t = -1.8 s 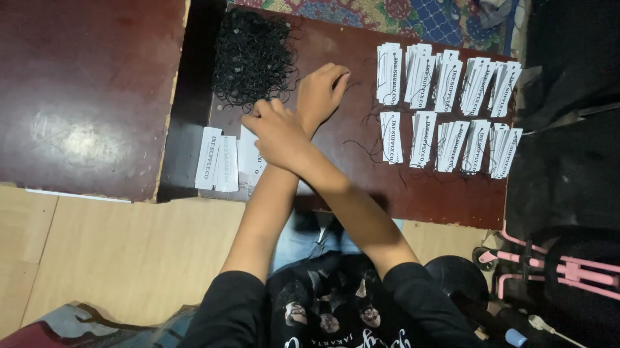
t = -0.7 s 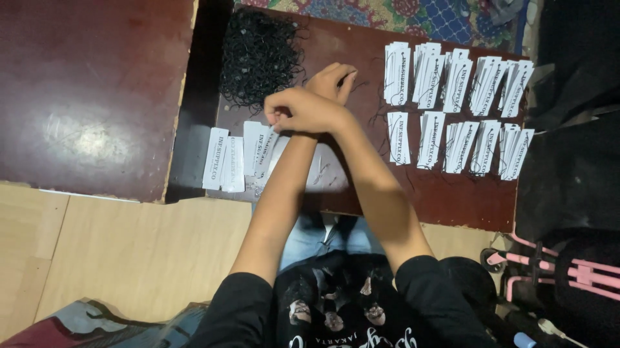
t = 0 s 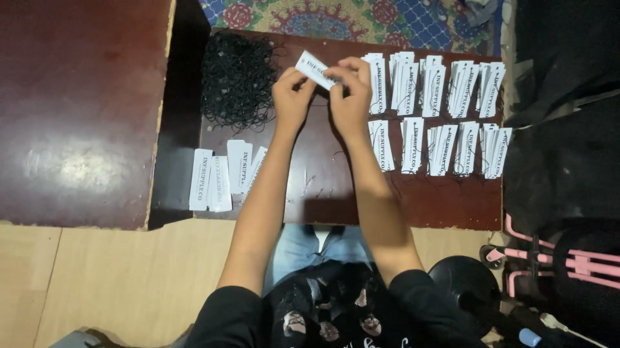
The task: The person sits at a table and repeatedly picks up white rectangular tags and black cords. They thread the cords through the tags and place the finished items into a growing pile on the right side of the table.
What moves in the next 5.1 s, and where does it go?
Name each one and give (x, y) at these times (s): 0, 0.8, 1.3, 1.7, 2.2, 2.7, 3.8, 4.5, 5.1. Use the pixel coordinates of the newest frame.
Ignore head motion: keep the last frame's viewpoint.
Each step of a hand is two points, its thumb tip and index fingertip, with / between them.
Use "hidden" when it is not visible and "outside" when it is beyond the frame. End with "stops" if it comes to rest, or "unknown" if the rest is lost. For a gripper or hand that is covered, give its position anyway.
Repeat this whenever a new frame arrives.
white printed tag: (319, 72) (331, 82) (329, 86) (331, 84) (331, 84) (332, 86) (334, 91) (329, 82) (319, 79)
thin black cord: hidden hidden hidden hidden hidden hidden hidden (338, 84) (327, 76)
left hand: (315, 77)/(318, 78) (317, 77)/(327, 72) (314, 78)/(324, 69) (317, 78)/(325, 74) (316, 77)/(328, 72) (318, 79)/(328, 75) (323, 79)/(329, 91) (304, 70)/(306, 74) (300, 65)/(303, 69)
right hand: (341, 86)/(326, 74) (329, 85)/(329, 63) (331, 90)/(326, 70) (333, 88)/(328, 69) (334, 89)/(325, 68) (333, 89)/(326, 74) (334, 83)/(330, 78) (365, 78)/(363, 82) (321, 92)/(326, 82)

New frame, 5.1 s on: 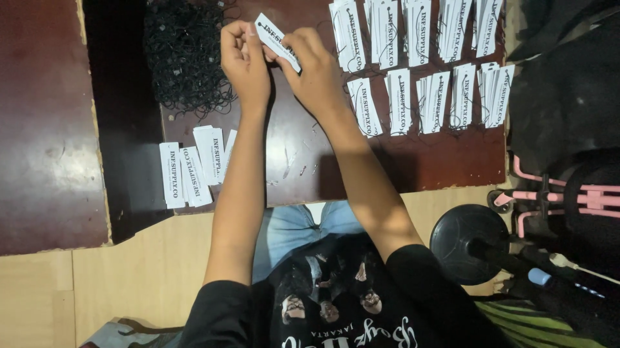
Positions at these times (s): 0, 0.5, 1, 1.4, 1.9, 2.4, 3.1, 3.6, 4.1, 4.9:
white printed tag: (278, 43) (371, 96) (364, 103) stops
white printed tag: hidden hidden hidden hidden hidden hidden hidden hidden (221, 158) (226, 100)
thin black cord: (286, 37) (366, 91) (354, 107) (353, 107) (353, 107) hidden hidden hidden hidden hidden
thin black cord: hidden hidden hidden hidden (240, 59) (275, 37) (260, 49) (260, 57) (281, 63) (280, 50)
left hand: (250, 29)/(256, 32) (252, 26)/(263, 34) (226, 29)/(247, 41) (192, 49)/(223, 38) (186, 46)/(222, 38) (257, 32)/(271, 32) (202, 30)/(214, 33) (227, 29)/(234, 32) (272, 39)/(273, 48) (270, 43)/(270, 48)
right hand: (283, 57)/(286, 45) (362, 105)/(369, 99) (358, 112)/(365, 108) (287, 86)/(287, 74) (251, 61)/(256, 65) (281, 39)/(274, 30) (289, 53)/(292, 58) (282, 45)/(277, 31) (210, 142)/(220, 124) (230, 89)/(231, 61)

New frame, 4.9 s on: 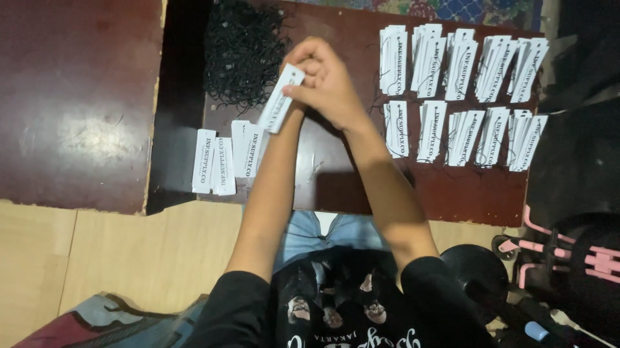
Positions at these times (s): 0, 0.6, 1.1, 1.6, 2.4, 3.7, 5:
white printed tag: (281, 99) (346, 70) (340, 67) (331, 76) (326, 61) (397, 104) (398, 128)
thin black cord: (332, 62) (334, 52) (331, 52) (333, 48) (340, 67) (398, 101) (388, 127)
left hand: (324, 54)/(322, 59) (331, 47)/(336, 48) (334, 52)/(340, 49) (329, 47)/(334, 65) (308, 38)/(310, 39) (308, 33)/(314, 41) (255, 31)/(283, 43)
right hand: (283, 90)/(292, 64) (349, 59)/(350, 38) (345, 55)/(339, 41) (342, 52)/(340, 48) (361, 72)/(360, 73) (388, 118)/(397, 116) (294, 74)/(299, 62)

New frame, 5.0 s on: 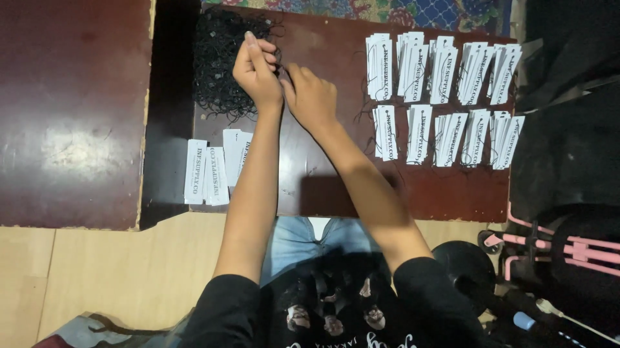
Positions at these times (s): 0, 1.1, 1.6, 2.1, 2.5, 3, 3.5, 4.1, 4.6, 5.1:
thin black cord: (281, 68) (286, 73) (317, 55) (312, 49) (314, 50) (331, 69) (334, 69) (303, 68) (313, 59) (328, 61)
left hand: (247, 40)/(275, 51) (244, 44)/(274, 51) (307, 47)/(314, 73) (273, 40)/(288, 54) (311, 50)/(314, 25) (324, 60)/(332, 66) (307, 51)/(318, 50) (262, 37)/(287, 30) (301, 50)/(307, 45) (322, 61)/(327, 61)
right hand: (285, 81)/(290, 69) (292, 75)/(296, 76) (330, 60)/(325, 57) (342, 53)/(336, 48) (317, 59)/(313, 40) (347, 51)/(343, 44) (263, 97)/(264, 100) (305, 78)/(302, 66) (324, 59)/(320, 53) (335, 58)/(333, 52)

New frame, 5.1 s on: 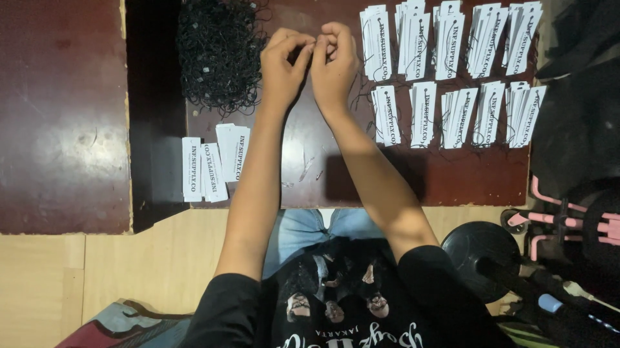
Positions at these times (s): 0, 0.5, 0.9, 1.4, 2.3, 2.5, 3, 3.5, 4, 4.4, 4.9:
white printed tag: (240, 153) (240, 153) (241, 153) (238, 147) (322, 60) (321, 60) (315, 51) (314, 51) (312, 52) (313, 64) (309, 56)
thin black cord: (316, 43) (328, 48) (326, 48) (326, 48) (309, 42) (310, 42) (303, 43) (301, 41) (300, 38) (308, 36) (314, 30)
left hand: (310, 44)/(316, 43) (311, 44)/(313, 47) (309, 43)/(312, 48) (310, 43)/(312, 47) (311, 41)/(313, 41) (311, 44)/(314, 44) (307, 44)/(310, 44) (307, 39)/(309, 41) (304, 40)/(309, 39) (306, 39)/(315, 37) (294, 32)/(297, 34)
right hand: (324, 39)/(320, 33) (231, 151)/(244, 125) (241, 131)/(245, 128) (236, 113)/(242, 125) (325, 32)/(327, 24) (327, 41)/(321, 26) (319, 47)/(309, 33) (318, 45)/(308, 33) (313, 41)/(306, 28) (316, 37)/(313, 37) (325, 34)/(321, 38)

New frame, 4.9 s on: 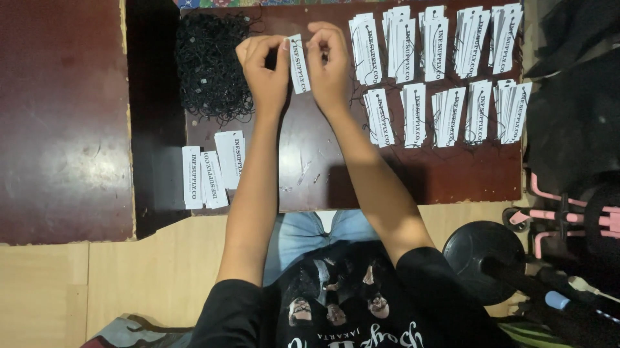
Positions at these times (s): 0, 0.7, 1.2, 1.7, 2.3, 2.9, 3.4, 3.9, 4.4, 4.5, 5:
white printed tag: (299, 65) (277, 48) (279, 48) (297, 34) (384, 114) (378, 116) stops
thin black cord: (303, 41) (296, 55) (320, 53) (300, 35) (377, 114) hidden hidden hidden hidden hidden hidden
thin black cord: hidden hidden hidden hidden hidden (252, 55) (262, 62) (282, 46) (297, 50) (300, 50) (295, 30)
left hand: (285, 43)/(288, 44) (255, 38)/(260, 34) (257, 40)/(261, 35) (263, 39)/(272, 30) (276, 36)/(288, 42) (220, 55)/(234, 35) (217, 51)/(238, 50) (225, 46)/(252, 45) (219, 43)/(245, 43) (229, 39)/(251, 40) (253, 39)/(262, 34)
right hand: (314, 43)/(310, 47) (310, 47)/(311, 45) (282, 59)/(282, 47) (300, 48)/(304, 37) (376, 123)/(386, 116) (312, 94)/(316, 82) (272, 61)/(273, 64) (316, 27)/(318, 22) (351, 26)/(353, 19) (354, 24)/(357, 18) (347, 18)/(349, 17)

